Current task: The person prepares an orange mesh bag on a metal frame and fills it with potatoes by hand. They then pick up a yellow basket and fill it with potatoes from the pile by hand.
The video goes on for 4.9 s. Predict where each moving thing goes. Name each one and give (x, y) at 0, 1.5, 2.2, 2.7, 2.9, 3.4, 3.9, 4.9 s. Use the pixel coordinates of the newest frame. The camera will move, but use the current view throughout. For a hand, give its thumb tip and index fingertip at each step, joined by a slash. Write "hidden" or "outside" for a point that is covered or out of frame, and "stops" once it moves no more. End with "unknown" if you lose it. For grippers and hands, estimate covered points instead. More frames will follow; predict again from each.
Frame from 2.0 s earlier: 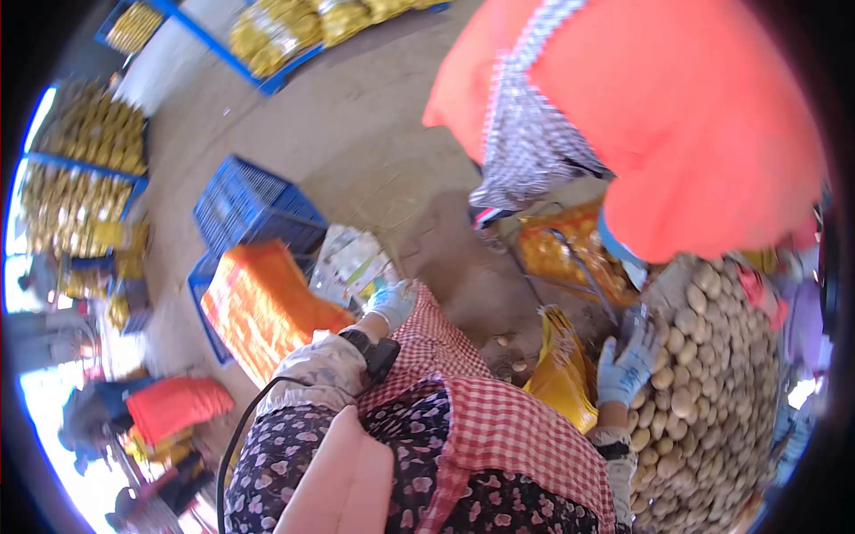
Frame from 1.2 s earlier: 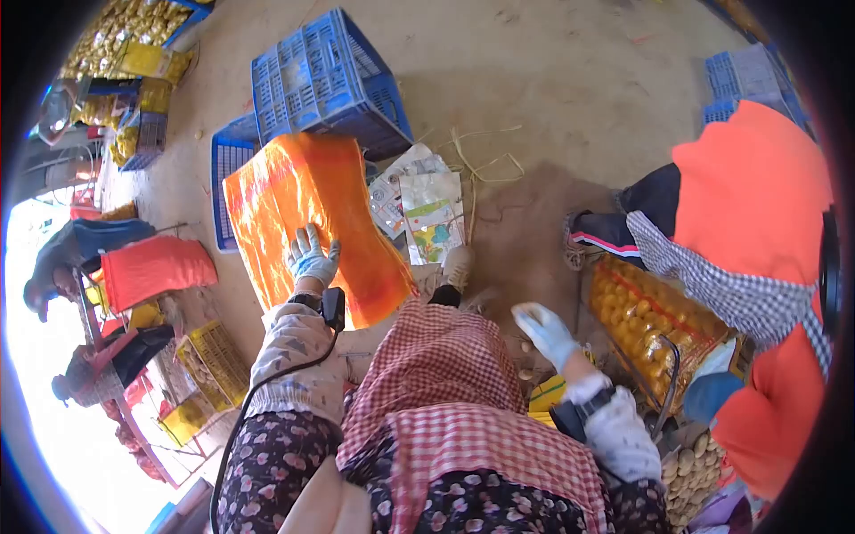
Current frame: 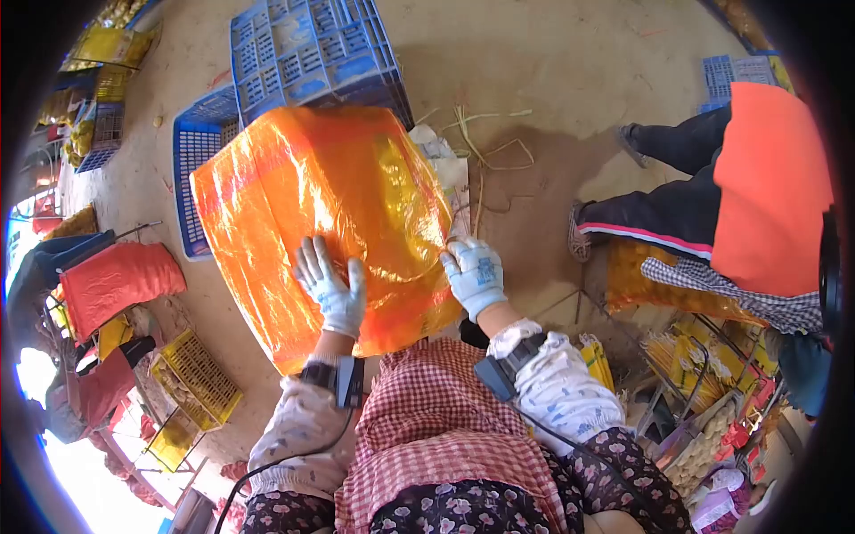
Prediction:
orange mesh bag: (327, 227) (706, 320) (741, 336) (737, 310) (745, 339) (752, 355) (752, 300) (728, 364)
left hand: (357, 262)/(316, 238) (667, 389)/(661, 390) (745, 314)/(744, 296) (735, 265)/(740, 251) (771, 337)/(787, 333) (744, 362)/(732, 351) (733, 356)/(728, 355) (747, 330)/(745, 327)
right hand: (443, 254)/(451, 249) (672, 358)/(656, 345) (760, 370)/(748, 351) (741, 357)/(738, 356) (745, 354)/(735, 357) (756, 378)/(756, 379) (742, 380)/(745, 374) (725, 407)/(717, 405)

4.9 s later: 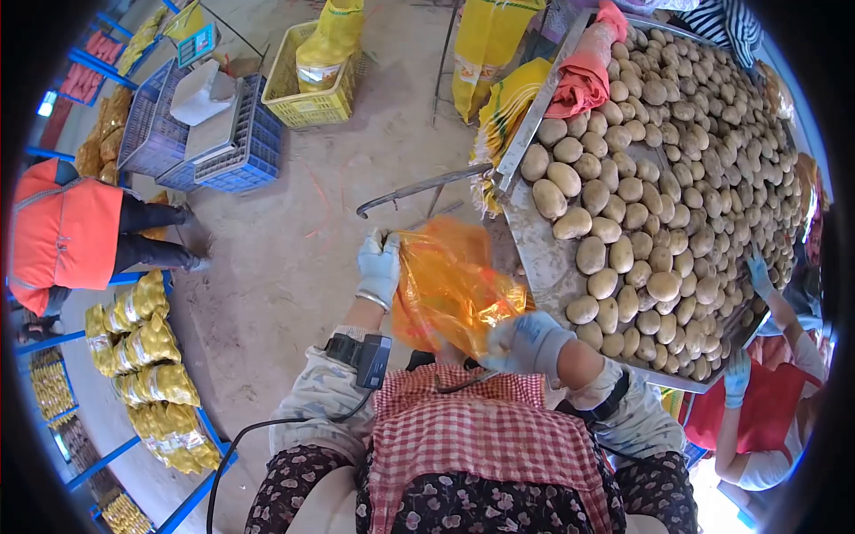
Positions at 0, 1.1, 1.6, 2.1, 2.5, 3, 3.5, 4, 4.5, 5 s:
orange mesh bag: (452, 287) (452, 273) (454, 259) (453, 257) (455, 262) (433, 243) (410, 212) (412, 226) (406, 235) (428, 258)
left hand: (396, 234)/(395, 234) (382, 216)/(376, 222) (391, 205)/(394, 203) (393, 214)/(387, 203) (392, 221)/(400, 217) (376, 201)/(383, 204) (364, 223)/(371, 220) (363, 235)/(372, 232) (366, 244)/(374, 240) (357, 305)/(363, 276)
right hand: (494, 359)/(501, 342) (491, 254)/(497, 249) (497, 223)/(493, 231) (491, 207)/(487, 224) (489, 230)/(487, 235) (469, 225)/(467, 226) (446, 149)/(454, 157) (455, 145)/(454, 156) (433, 191)/(438, 195) (495, 304)/(506, 291)

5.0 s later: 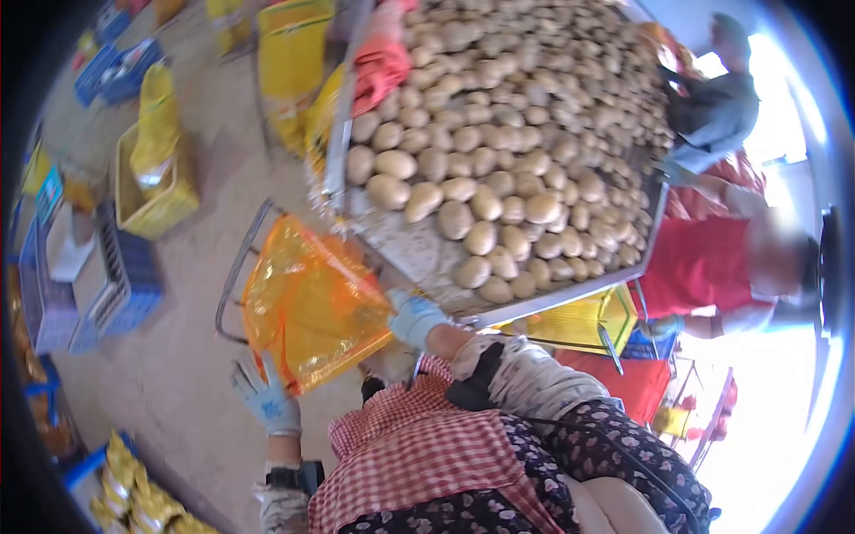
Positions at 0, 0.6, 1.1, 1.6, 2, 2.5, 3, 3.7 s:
orange mesh bag: (310, 304) (313, 298) (331, 316) (345, 313) (343, 313) (334, 311) (323, 307) (321, 295)
left hand: (275, 379)/(263, 351) (420, 358)/(404, 340) (403, 409)/(388, 378) (403, 411)/(393, 399) (397, 406)/(387, 399) (414, 397)/(406, 372) (427, 351)/(415, 325) (433, 334)/(422, 330)
right hand: (392, 312)/(397, 295) (399, 327)/(405, 315) (426, 350)/(423, 333) (437, 329)/(436, 316) (433, 321)/(425, 330) (474, 338)/(472, 348) (542, 274)/(542, 257) (546, 272)/(559, 238)

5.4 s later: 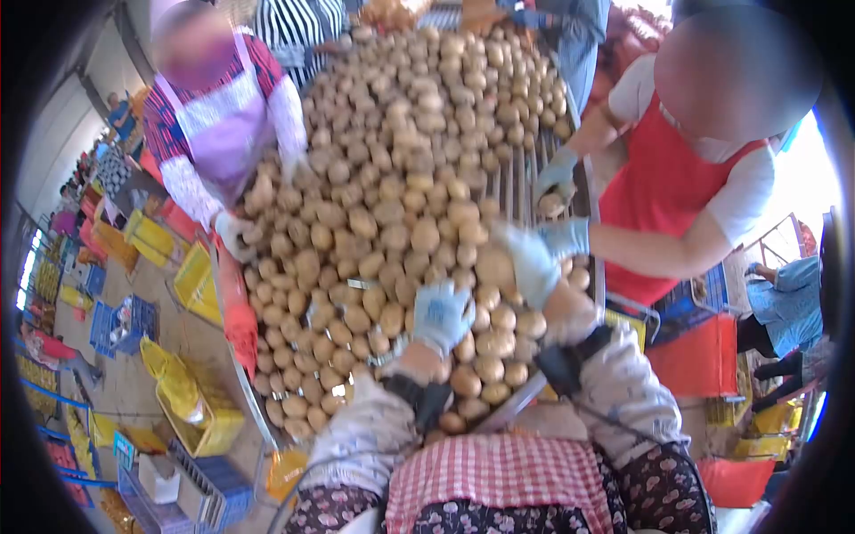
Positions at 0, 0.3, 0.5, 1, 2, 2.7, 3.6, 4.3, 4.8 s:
yellow mesh bag of potatoes: (623, 327) (623, 327) (623, 327) (623, 327) (623, 327) (623, 327) (607, 364) (598, 358) (584, 361)
handful of potatoes: (494, 267) (478, 339) (496, 317) (538, 338) hidden hidden hidden hidden hidden
left hand: (469, 304)/(464, 294) (444, 285)/(437, 257) (420, 326)/(399, 292) (419, 342)/(396, 303) (431, 397)/(416, 363) (462, 392)/(447, 349) (621, 352)/(615, 340) (578, 353)/(573, 351) (562, 377)/(561, 384)
right hand: (496, 240)/(487, 236) (473, 322)/(458, 311) (505, 285)/(473, 298) (555, 319)/(526, 316) (492, 388)/(485, 354) (559, 376)/(565, 349) (623, 419)/(621, 427) (643, 305)/(634, 316) (639, 335)/(633, 336)

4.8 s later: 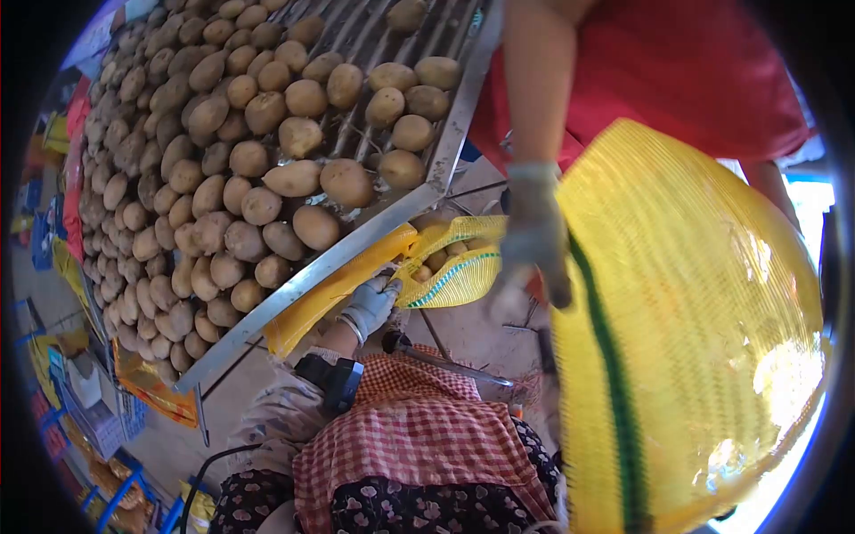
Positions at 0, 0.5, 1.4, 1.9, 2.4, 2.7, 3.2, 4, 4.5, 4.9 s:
yellow mesh bag of potatoes: (452, 263) (452, 272) (291, 427) (240, 490) (167, 491) (134, 458) (129, 414) (134, 408) stops
left hand: (399, 281)/(401, 289) (388, 266)/(398, 267) (285, 460)/(290, 460) (227, 524)/(225, 521) (159, 522)/(160, 523) (122, 484)/(124, 486) (116, 442)/(115, 442) (143, 434)/(128, 421) (162, 350)/(130, 324) (160, 310)/(141, 279)
right hand: (541, 255)/(534, 252) (519, 252)/(511, 254) (278, 409)/(282, 419) (222, 478)/(217, 475) (146, 478)/(147, 482) (116, 446)/(118, 451) (111, 404)/(110, 400) (204, 468)/(218, 469) (249, 463)/(250, 452) (202, 369)/(201, 358)

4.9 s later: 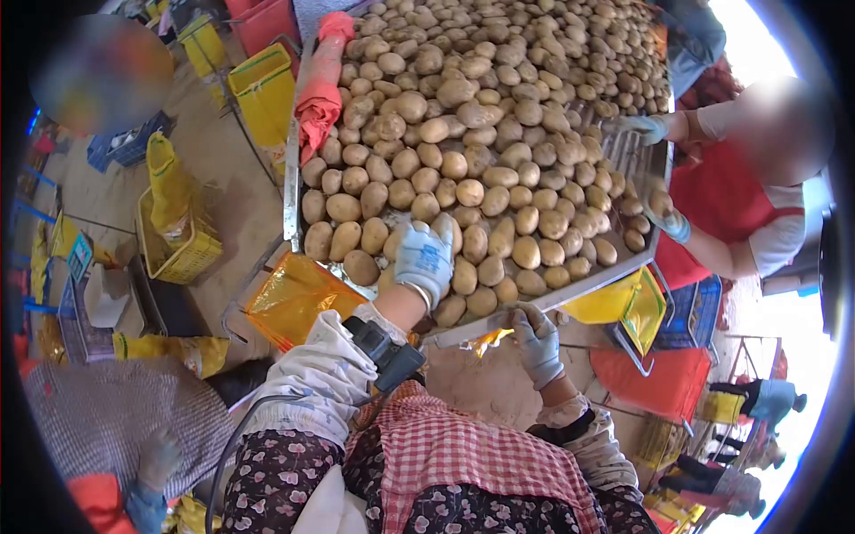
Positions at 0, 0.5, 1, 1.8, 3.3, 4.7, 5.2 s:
handful of large potatoes: (445, 234) (540, 250) (581, 233) (570, 192) (586, 192) hidden hidden
pair of round potatoes: hidden hidden hidden (459, 77) (541, 130) hidden hidden
left hand: (447, 256)/(442, 219) (486, 222)/(478, 182) (433, 102)/(409, 74) (479, 94)/(465, 74) (517, 113)/(524, 111) (667, 310)/(669, 294) (527, 136)/(505, 111)
right hand: (515, 316)/(509, 308) (556, 217)/(530, 220) (580, 205)/(564, 208) (591, 167)/(555, 168) (615, 179)/(580, 166) (679, 301)/(668, 287) (643, 303)/(641, 300)

